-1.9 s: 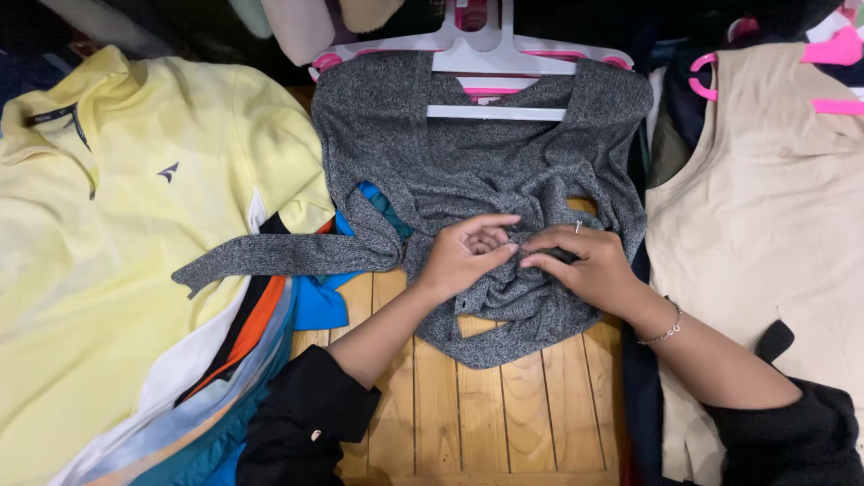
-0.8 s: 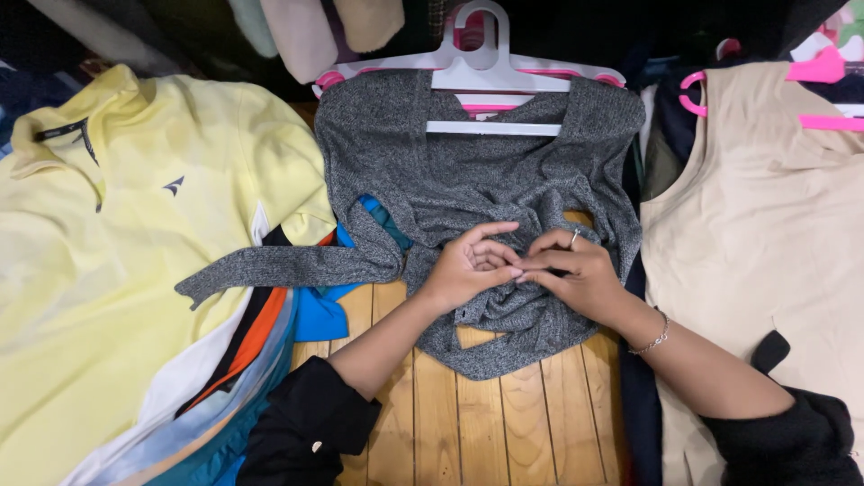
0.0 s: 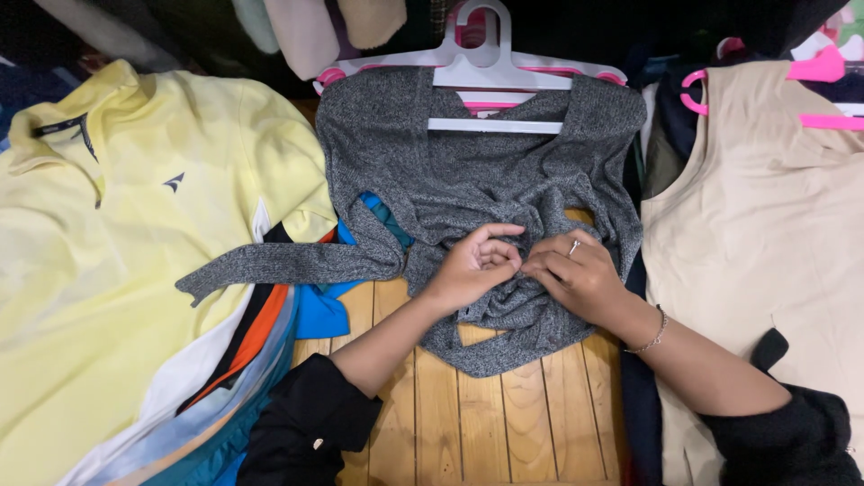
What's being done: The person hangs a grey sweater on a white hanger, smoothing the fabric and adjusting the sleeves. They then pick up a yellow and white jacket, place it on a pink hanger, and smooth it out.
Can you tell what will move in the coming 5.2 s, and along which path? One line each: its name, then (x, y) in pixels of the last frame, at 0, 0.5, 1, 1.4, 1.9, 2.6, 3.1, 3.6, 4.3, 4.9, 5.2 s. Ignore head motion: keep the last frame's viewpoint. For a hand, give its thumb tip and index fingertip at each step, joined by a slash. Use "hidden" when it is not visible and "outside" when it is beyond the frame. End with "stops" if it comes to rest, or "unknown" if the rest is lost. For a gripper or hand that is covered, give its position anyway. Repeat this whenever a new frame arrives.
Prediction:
left hand: (519, 270)/(518, 227) (519, 266)/(523, 248) (507, 256)/(516, 263) (487, 240)/(488, 226) (506, 246)/(509, 203) (485, 228)/(485, 215) (499, 243)/(504, 227) (503, 240)/(512, 221) (522, 260)/(516, 224) (516, 259)/(505, 221) (514, 257)/(504, 216)
right hand: (525, 262)/(531, 268) (528, 261)/(533, 269) (521, 286)/(529, 275) (539, 242)/(530, 233) (546, 219)/(552, 171) (550, 230)/(539, 229) (549, 268)/(533, 250) (522, 273)/(516, 263) (526, 255)/(528, 258) (522, 258)/(518, 247) (525, 256)/(525, 254)

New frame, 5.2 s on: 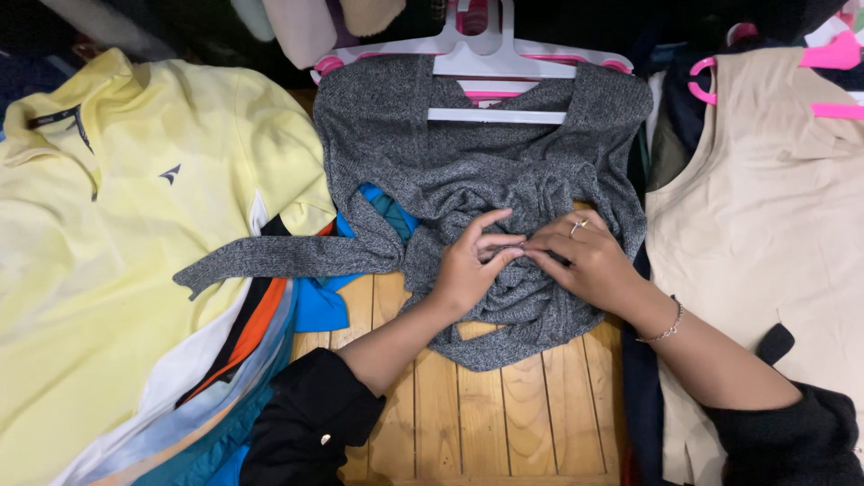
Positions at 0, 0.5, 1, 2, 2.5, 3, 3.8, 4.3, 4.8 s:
left hand: (517, 252)/(506, 210) (526, 258)/(518, 220) (512, 256)/(523, 222) (519, 256)/(535, 248) (525, 271)/(532, 255) (519, 260)/(527, 248) (510, 271)/(519, 228) (514, 256)/(521, 236) (517, 264)/(517, 221)
right hand: (528, 250)/(528, 248) (531, 249)/(535, 247) (537, 238)/(537, 236) (562, 215)/(561, 213) (566, 244)/(544, 236) (567, 245)/(548, 241) (549, 241)/(546, 240) (527, 265)/(522, 264) (527, 263)/(525, 262)

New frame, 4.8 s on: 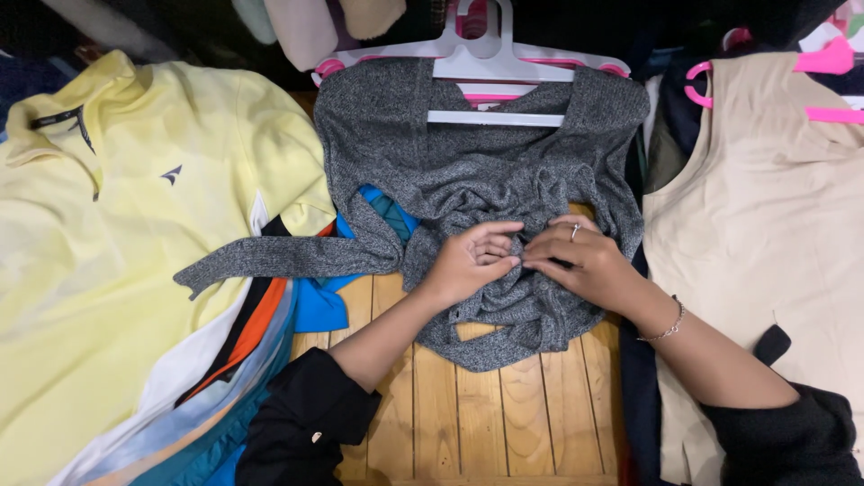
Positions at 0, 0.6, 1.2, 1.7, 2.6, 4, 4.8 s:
left hand: (516, 265)/(515, 222) (517, 267)/(520, 218) (523, 266)/(518, 218) (521, 269)/(515, 208) (496, 261)/(527, 243) (517, 268)/(515, 229) (521, 272)/(503, 201)
right hand: (526, 263)/(524, 262) (524, 264)/(519, 250) (532, 250)/(536, 253) (540, 244)/(540, 247) (540, 287)/(532, 280) (521, 277)/(521, 269) (522, 274)/(527, 255)

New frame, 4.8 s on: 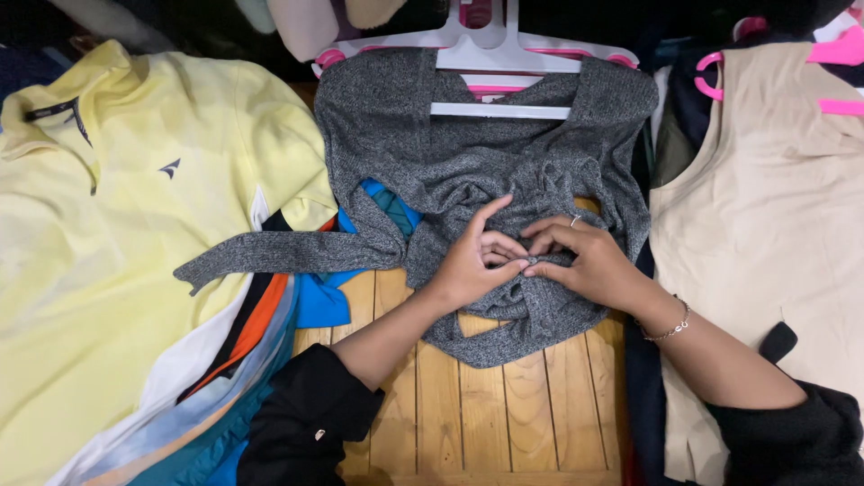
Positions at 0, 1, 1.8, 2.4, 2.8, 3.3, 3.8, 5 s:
left hand: (524, 268)/(506, 195) (528, 265)/(528, 221) (517, 244)/(514, 223) (498, 235)/(508, 215) (501, 228)/(502, 214) (502, 237)/(512, 208) (497, 224)/(503, 214) (517, 254)/(523, 236)
right hand: (525, 270)/(530, 250) (531, 258)/(537, 256) (567, 208)/(581, 204) (547, 265)/(531, 246) (543, 283)/(526, 279) (540, 261)/(533, 246) (550, 239)/(529, 228) (522, 278)/(517, 279)

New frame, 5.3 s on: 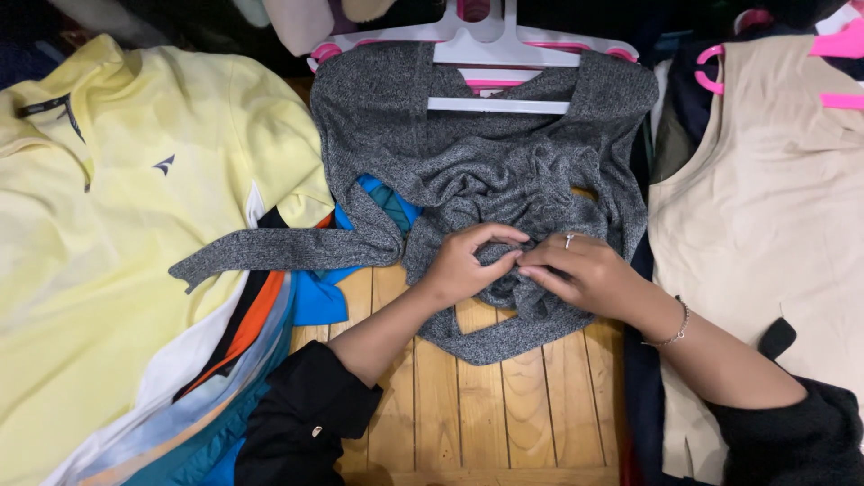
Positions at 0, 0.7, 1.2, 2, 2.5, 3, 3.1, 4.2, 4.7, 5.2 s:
left hand: (520, 254)/(528, 234) (516, 251)/(524, 225) (520, 253)/(530, 221) (519, 251)/(529, 217) (519, 251)/(522, 217) (518, 251)/(523, 216) (518, 252)/(523, 216) (516, 250)/(515, 215) (515, 253)/(521, 227) (526, 253)/(537, 244)
right hand: (522, 270)/(516, 267) (523, 258)/(522, 258) (521, 262)/(525, 257) (521, 261)/(518, 244) (524, 255)/(527, 252) (525, 255)/(529, 253) (524, 256)/(528, 255) (530, 253)/(521, 253) (527, 254)/(523, 235) (529, 250)/(525, 245)

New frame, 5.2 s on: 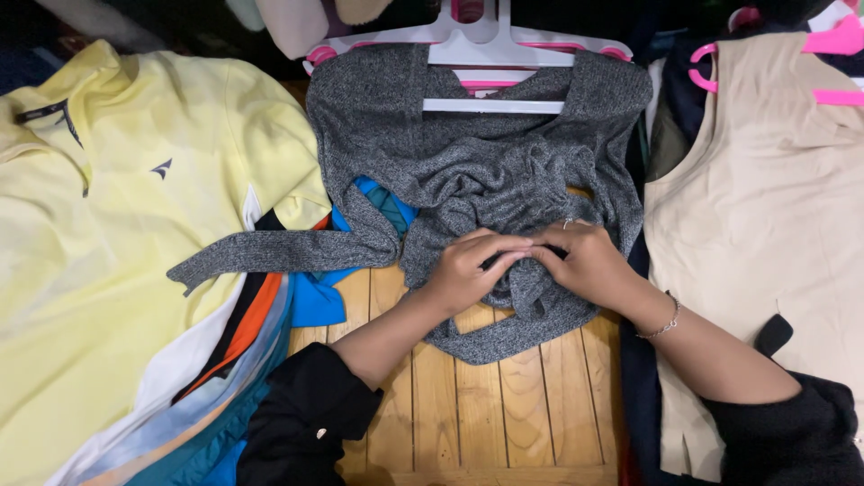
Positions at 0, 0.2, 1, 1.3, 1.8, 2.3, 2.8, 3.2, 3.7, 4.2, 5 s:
grey knit sweater: (485, 192) (484, 193) (485, 192) (485, 192) (488, 194) (476, 216) (483, 240) (488, 250) (495, 237) (606, 267) (855, 220)
white plastic hanger: (494, 54) (494, 54) (494, 54) (494, 54) (494, 54) (495, 98) (494, 119) (522, 146) (500, 102) (631, 109) outside
left hand: (523, 252)/(534, 242) (525, 254)/(532, 247) (527, 253)/(532, 244) (523, 250)/(526, 214) (455, 203)/(437, 165) (412, 196)/(422, 177) (360, 154)/(368, 141) (368, 164)/(389, 112) (397, 173)/(376, 126) (505, 201)/(506, 128) (801, 142)/(811, 61)
right hand: (526, 249)/(522, 245) (527, 247)/(530, 246) (531, 248)/(538, 252) (531, 246)/(537, 248) (584, 216)/(593, 165) (553, 225)/(548, 216) (550, 199)/(581, 143) (599, 219)/(627, 174) (541, 280)/(559, 197) (691, 306)/(691, 257) outside

